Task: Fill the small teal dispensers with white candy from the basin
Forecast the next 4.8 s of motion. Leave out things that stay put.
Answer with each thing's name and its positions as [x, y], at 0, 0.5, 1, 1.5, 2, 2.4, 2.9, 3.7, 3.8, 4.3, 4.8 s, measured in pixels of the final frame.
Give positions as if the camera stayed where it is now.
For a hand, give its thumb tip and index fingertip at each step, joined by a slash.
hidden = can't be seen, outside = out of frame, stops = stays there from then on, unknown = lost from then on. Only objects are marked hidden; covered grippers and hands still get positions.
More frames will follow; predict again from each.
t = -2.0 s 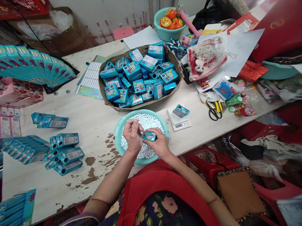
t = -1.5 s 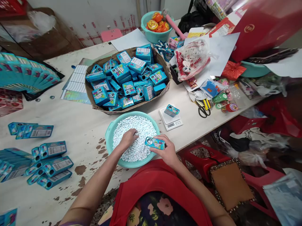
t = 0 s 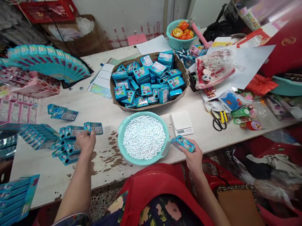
small teal candy dispenser: [184, 144] [171, 145] [160, 142] [154, 141] [183, 122] [183, 118] stops
small teal candy dispenser: hidden hidden hidden hidden hidden [153, 92] [159, 156] [159, 142] [154, 142] [150, 141] [153, 139]
left hand: [95, 132]/[92, 136] [147, 132]/[146, 128] [138, 123]/[140, 127] [145, 123]/[146, 134] [150, 105]/[151, 103] [152, 96]/[151, 96] [143, 137]/[143, 133] [144, 126]/[145, 128] [142, 125]/[144, 128] [140, 122]/[140, 125] [140, 121]/[144, 125]
right hand: [181, 146]/[185, 139] [167, 148]/[172, 140] [156, 145]/[159, 137] [148, 143]/[150, 135] [179, 124]/[184, 120] [186, 124]/[196, 118] [156, 157]/[157, 145] [155, 145]/[159, 139] [151, 144]/[155, 139] [146, 141]/[149, 136] [148, 140]/[151, 135]

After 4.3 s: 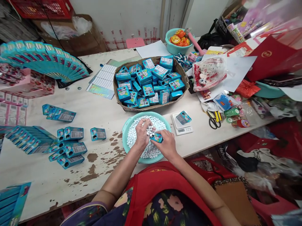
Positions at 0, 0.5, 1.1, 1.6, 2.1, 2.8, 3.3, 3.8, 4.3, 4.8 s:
small teal candy dispenser: [157, 137] [160, 136] [162, 135] [161, 135] [169, 138] [158, 136] [159, 134] [158, 134] [158, 134] [161, 132]
left hand: [149, 120]/[149, 123] [150, 118]/[153, 122] [153, 117]/[152, 115] [155, 119]/[158, 120] [159, 123]/[158, 123] [147, 120]/[148, 124] [150, 117]/[150, 123] [152, 116]/[152, 122] [155, 117]/[153, 121] [155, 118]/[153, 121]
right hand: [153, 138]/[156, 133] [155, 137]/[158, 132] [157, 136]/[161, 131] [156, 136]/[160, 131] [166, 141]/[169, 134] [156, 139]/[159, 133] [154, 138]/[158, 132] [154, 136]/[157, 130] [155, 136]/[156, 131] [158, 135]/[161, 129]

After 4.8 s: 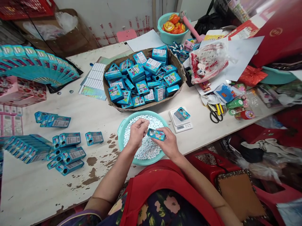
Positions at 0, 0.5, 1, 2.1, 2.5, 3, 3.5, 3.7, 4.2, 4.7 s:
small teal candy dispenser: [182, 114] [182, 114] [182, 114] [182, 114] [185, 115] [185, 113] [170, 109] [118, 116] [106, 133] [106, 133]
small teal candy dispenser: [156, 134] [170, 143] [192, 143] [197, 150] [198, 148] [197, 146] [194, 144] [189, 142] [177, 139] [178, 137]
left hand: [147, 120]/[146, 123] [152, 127]/[152, 128] [180, 109]/[182, 110] [181, 115]/[182, 115] [188, 116]/[185, 116] [181, 109]/[179, 111] [165, 113]/[162, 113] [118, 121]/[115, 124] [121, 127]/[121, 130] [151, 130]/[149, 133]
right hand: [153, 138]/[156, 131] [167, 147]/[171, 139] [189, 144]/[193, 139] [193, 150]/[197, 146] [195, 149]/[198, 145] [194, 147]/[196, 143] [190, 144]/[194, 140] [185, 142]/[189, 138] [175, 142]/[179, 134] [173, 140]/[177, 134]

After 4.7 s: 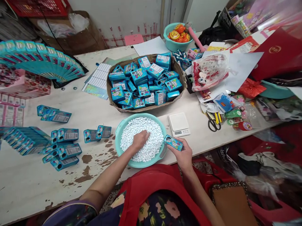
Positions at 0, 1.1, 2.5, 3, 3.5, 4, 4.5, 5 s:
small teal candy dispenser: [174, 143] [153, 140] [181, 120] stops
small teal candy dispenser: hidden hidden [164, 158] [179, 166] [163, 162] [173, 163] [181, 153] [156, 146]
left hand: [149, 133]/[147, 136] [136, 121]/[140, 130] [159, 156]/[162, 146] [140, 130]/[135, 126] [146, 129]/[140, 128] [151, 132]/[146, 130] [143, 127]/[144, 129] [143, 127]/[145, 130]
right hand: [169, 144]/[174, 139] [148, 143]/[151, 135] [162, 165]/[168, 149] [178, 164]/[178, 157] [161, 159]/[162, 155] [169, 157]/[170, 153] [178, 152]/[180, 145] [152, 147]/[153, 140]

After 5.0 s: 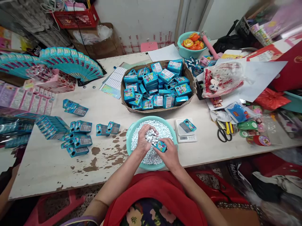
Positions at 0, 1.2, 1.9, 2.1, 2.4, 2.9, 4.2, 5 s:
small teal candy dispenser: [160, 146] [159, 144] [159, 144] [159, 145] [165, 151] [158, 146] [156, 143] [176, 158]
left hand: [150, 126]/[151, 129] [151, 125]/[151, 127] [153, 128]/[155, 129] [152, 124]/[153, 126] [161, 135]/[159, 133] [147, 129]/[148, 133] [148, 125]/[149, 130] [164, 122]/[162, 129]
right hand: [156, 147]/[158, 140] [154, 145]/[156, 139] [154, 145]/[157, 137] [156, 149]/[159, 140] [161, 154]/[165, 146] [154, 148]/[156, 141] [152, 145]/[154, 137] [173, 161]/[177, 152]

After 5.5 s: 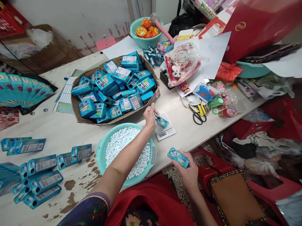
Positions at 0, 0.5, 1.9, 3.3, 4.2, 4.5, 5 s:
small teal candy dispenser: [178, 158] [180, 155] [182, 157] [162, 122] [160, 122] [143, 142] [139, 146]
left hand: [152, 103]/[153, 111] [153, 103]/[154, 111] [157, 118]/[157, 121] [93, 166]/[91, 171] [130, 131]/[131, 137] [114, 128]/[121, 138] [116, 132]/[123, 139]
right hand: [174, 160]/[178, 153] [176, 158]/[180, 151] [179, 160]/[183, 153] [176, 132]/[180, 128] [158, 125]/[162, 120] [141, 148]/[143, 139] [135, 150]/[136, 142]

